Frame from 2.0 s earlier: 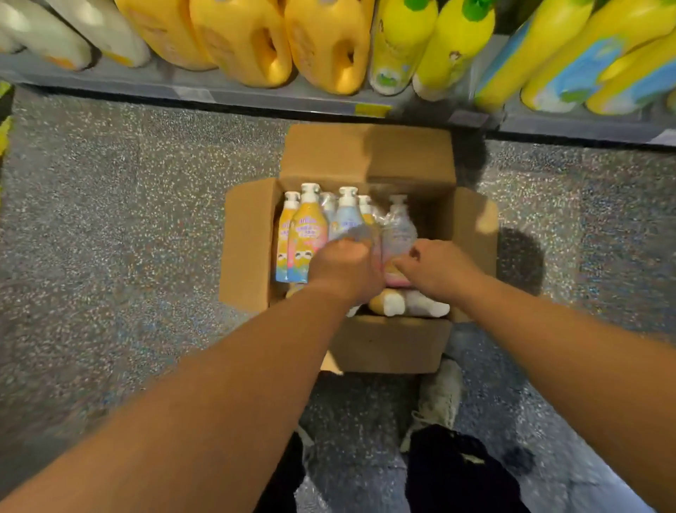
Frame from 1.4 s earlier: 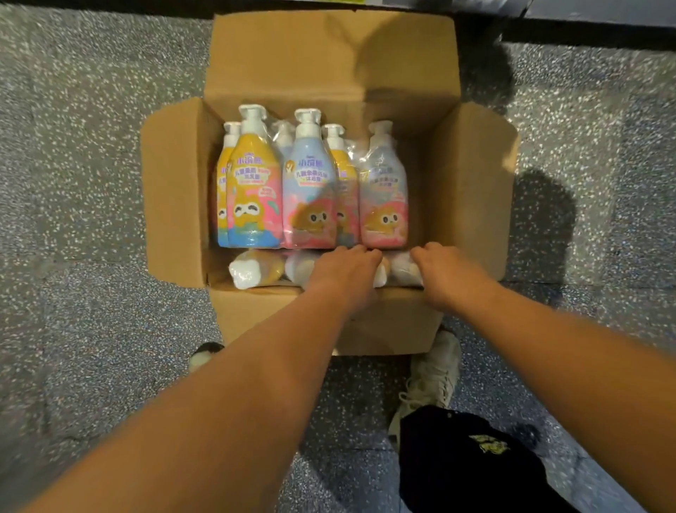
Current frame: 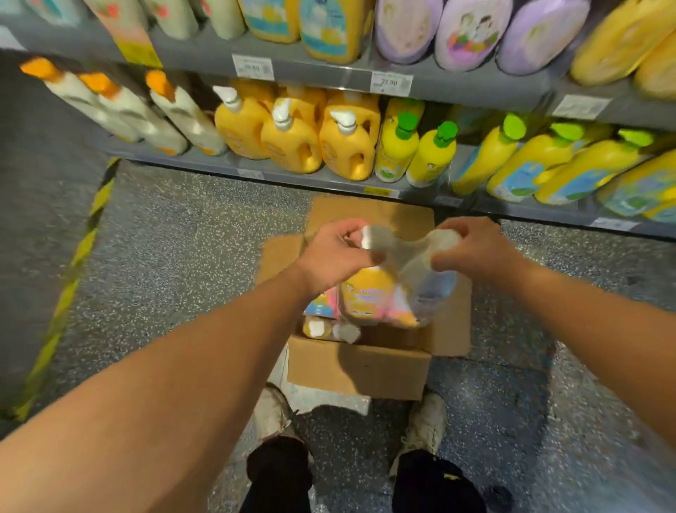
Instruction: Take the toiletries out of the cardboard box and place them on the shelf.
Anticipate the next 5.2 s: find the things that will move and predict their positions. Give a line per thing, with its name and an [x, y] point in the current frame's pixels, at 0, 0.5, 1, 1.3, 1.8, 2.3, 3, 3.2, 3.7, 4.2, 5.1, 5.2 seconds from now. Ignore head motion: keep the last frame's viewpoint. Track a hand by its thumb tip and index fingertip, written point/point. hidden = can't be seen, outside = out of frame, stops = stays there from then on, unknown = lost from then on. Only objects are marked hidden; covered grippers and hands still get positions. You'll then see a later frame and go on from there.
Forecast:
shrink-wrapped twin pack of yellow and blue pump bottles: [399, 283] [385, 208] [435, 15] hidden hidden hidden hidden hidden hidden hidden hidden hidden
left hand: [377, 264]/[378, 249] [387, 92]/[376, 112] [415, 1]/outside outside unknown
right hand: [429, 264]/[425, 243] [433, 140]/[440, 105] outside [467, 22]/outside unknown

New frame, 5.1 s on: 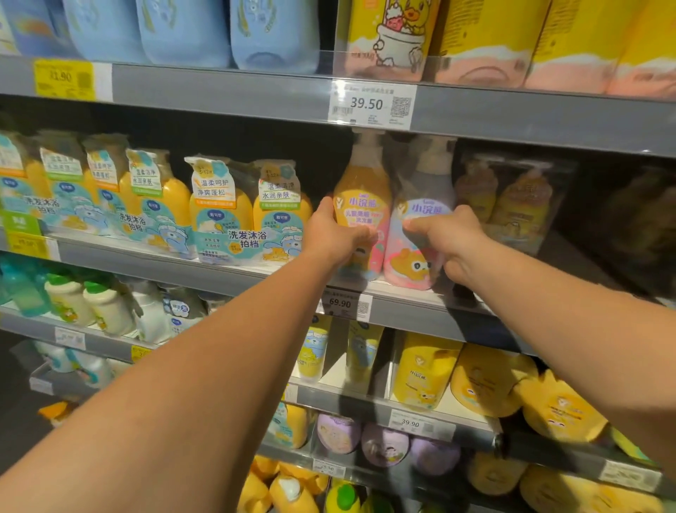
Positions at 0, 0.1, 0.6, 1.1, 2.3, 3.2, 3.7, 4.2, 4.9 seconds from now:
shrink-wrapped twin pack of yellow and blue pump bottles: [389, 220] [390, 220] [394, 218] [394, 207] [398, 188] stops
left hand: [376, 232]/[350, 213] [382, 232]/[352, 214] [345, 191]/[338, 194] [346, 187]/[349, 204] [331, 378]/[314, 352] outside outside outside outside
right hand: [401, 227]/[433, 218] [401, 224]/[436, 216] [440, 213]/[439, 218] [443, 209]/[432, 218] [390, 386]/[424, 401] outside outside outside outside

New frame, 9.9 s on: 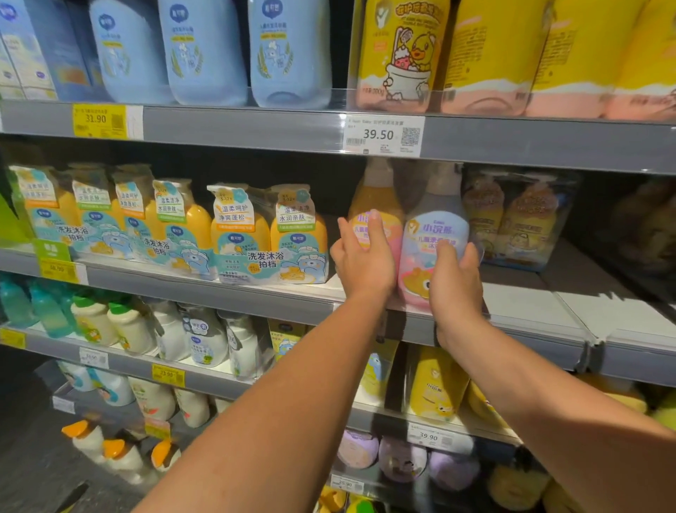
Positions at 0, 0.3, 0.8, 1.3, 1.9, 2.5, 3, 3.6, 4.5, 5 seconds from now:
left hand: [371, 212]/[342, 214] [367, 206]/[345, 214] [361, 205]/[345, 215] [375, 301]/[359, 273] [334, 406]/[323, 389] outside outside outside outside outside
right hand: [446, 241]/[457, 244] [447, 231]/[461, 235] [443, 229]/[452, 239] [408, 286]/[413, 286] [385, 409]/[405, 407] outside outside outside outside outside

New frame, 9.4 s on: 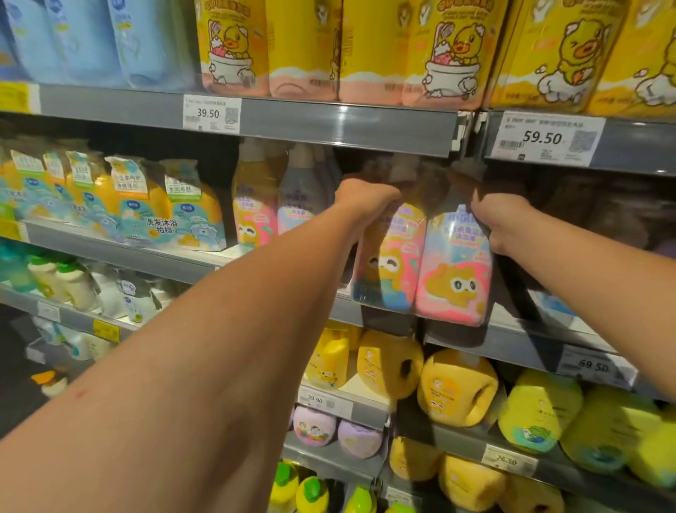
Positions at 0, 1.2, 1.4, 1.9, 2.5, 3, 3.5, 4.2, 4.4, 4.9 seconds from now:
shrink-wrapped twin pack of yellow and blue pump bottles: [423, 252] [413, 230] [417, 230] [421, 234] [416, 227] [414, 221] [414, 215] [415, 224] stops
left hand: [401, 193]/[393, 202] [406, 204]/[368, 218] [408, 222]/[372, 222] [400, 245]/[381, 235] [359, 200]/[364, 214] [358, 204]/[365, 214] [360, 211]/[371, 223] [365, 303]/[355, 285] [330, 346]/[319, 326] outside/[235, 490]
right hand: [461, 188]/[462, 195] [426, 228]/[425, 232] [429, 234]/[432, 232] [430, 250]/[453, 238] [452, 220]/[451, 232] [461, 228]/[437, 227] [454, 218]/[444, 225] [417, 303]/[427, 314] [392, 353]/[414, 352] [305, 512]/[337, 496]

